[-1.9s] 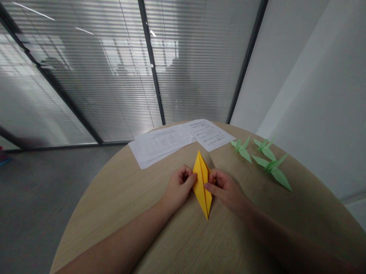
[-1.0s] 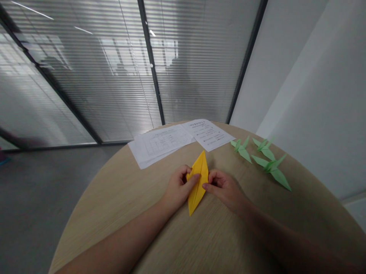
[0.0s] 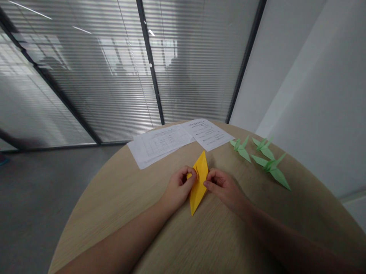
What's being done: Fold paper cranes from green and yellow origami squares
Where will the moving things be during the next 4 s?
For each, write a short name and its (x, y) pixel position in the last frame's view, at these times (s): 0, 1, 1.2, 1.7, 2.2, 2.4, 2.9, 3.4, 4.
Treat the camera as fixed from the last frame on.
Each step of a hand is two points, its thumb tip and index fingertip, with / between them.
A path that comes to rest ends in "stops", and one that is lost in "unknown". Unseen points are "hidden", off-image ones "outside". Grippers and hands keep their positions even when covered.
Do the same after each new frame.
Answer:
left hand: (198, 176)/(196, 179) (200, 179)/(201, 169) (200, 180)/(200, 169) (200, 178)/(198, 175) (195, 177)/(195, 177) (194, 180)/(197, 184) (197, 179)/(201, 180) (198, 173)/(198, 170) (202, 179)/(203, 172)
right hand: (203, 182)/(207, 184) (202, 182)/(203, 173) (202, 182)/(202, 168) (204, 180)/(202, 170) (204, 181)/(204, 166) (203, 181)/(203, 173) (207, 177)/(201, 172) (207, 181)/(196, 178) (206, 179)/(209, 162)

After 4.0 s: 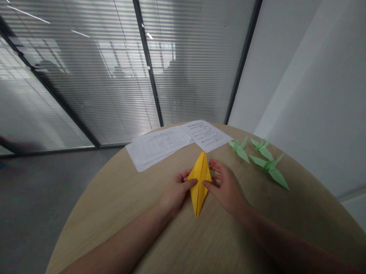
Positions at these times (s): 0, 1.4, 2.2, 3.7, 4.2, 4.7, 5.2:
left hand: (201, 181)/(202, 173) (202, 181)/(196, 177) (201, 178)/(194, 179) (202, 177)/(197, 180) (199, 174)/(196, 184) (204, 180)/(200, 185) (201, 176)/(198, 186)
right hand: (205, 180)/(208, 163) (201, 181)/(203, 177) (203, 178)/(206, 182) (201, 183)/(202, 182) (200, 182)/(209, 190) (202, 180)/(205, 186) (201, 182)/(209, 190)

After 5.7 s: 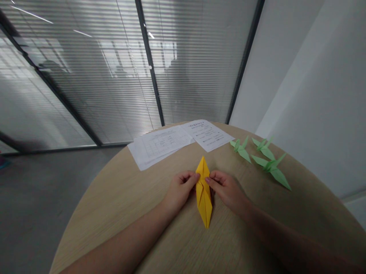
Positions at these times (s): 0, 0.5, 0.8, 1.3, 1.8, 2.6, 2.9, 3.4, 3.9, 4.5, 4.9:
yellow folded origami paper: (204, 190) (207, 186) (204, 185) (202, 184) (203, 182) (205, 184) (207, 185) (206, 185) (203, 187) stops
left hand: (201, 174)/(201, 182) (207, 180)/(205, 178) (204, 179)/(200, 175) (203, 176)/(198, 181) (203, 176)/(202, 180) (205, 178)/(202, 179) (207, 179)/(203, 181) (205, 177)/(201, 178) stops
right hand: (203, 179)/(206, 184) (207, 175)/(211, 174) (205, 177)/(209, 174) (203, 181)/(206, 178) (205, 178)/(208, 178) (205, 178)/(210, 179) (205, 177)/(210, 178) (207, 177)/(208, 177) (205, 183)/(211, 179) (207, 179)/(204, 180) (205, 181)/(205, 176)

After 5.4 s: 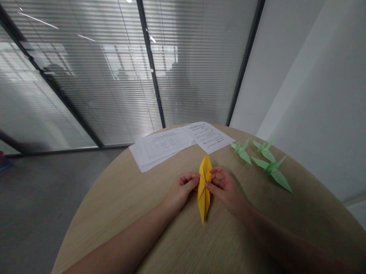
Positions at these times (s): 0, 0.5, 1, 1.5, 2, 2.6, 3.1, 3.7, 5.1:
yellow folded origami paper: (204, 188) (204, 188) (201, 186) (202, 185) (203, 183) (200, 176) (198, 177) (198, 177) (203, 174)
left hand: (203, 180)/(204, 183) (204, 179)/(204, 184) (207, 184)/(200, 181) (204, 181)/(197, 174) (204, 179)/(196, 178) (202, 176)/(201, 172) (200, 175)/(199, 171) (199, 173)/(196, 171) (204, 180)/(206, 173)
right hand: (204, 184)/(209, 175) (203, 184)/(209, 187) (201, 184)/(205, 187) (204, 183)/(204, 172) (205, 178)/(209, 170) (205, 174)/(202, 169) (201, 177)/(199, 169) (202, 174)/(203, 171) (201, 180)/(201, 176)

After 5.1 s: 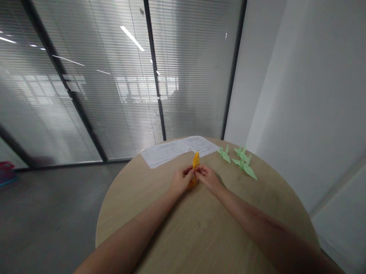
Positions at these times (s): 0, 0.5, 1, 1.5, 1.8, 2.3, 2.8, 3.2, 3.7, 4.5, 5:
yellow folded origami paper: (195, 168) (192, 175) (194, 166) (194, 165) (194, 166) (194, 169) (193, 173) (194, 173) (191, 169) (194, 166) (199, 168)
left hand: (195, 171)/(197, 168) (192, 168)/(189, 167) (194, 174)/(195, 170) (194, 172)/(191, 171) (194, 170)/(193, 170) (194, 170)/(192, 174) (192, 168)/(190, 175) (193, 169)/(191, 175) (190, 166)/(189, 174) (193, 169)/(193, 171) (193, 174)/(198, 174)

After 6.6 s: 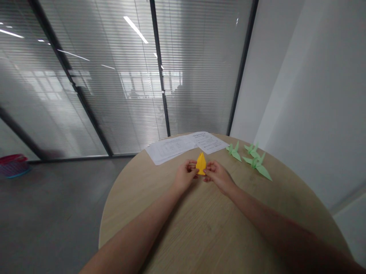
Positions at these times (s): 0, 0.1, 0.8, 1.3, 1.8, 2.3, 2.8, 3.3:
left hand: (199, 170)/(197, 163) (199, 170)/(198, 166) (199, 170)/(199, 169) (198, 171)/(201, 170) (204, 169)/(204, 168) (201, 167)/(199, 161) (198, 169)/(201, 168) (201, 170)/(199, 168)

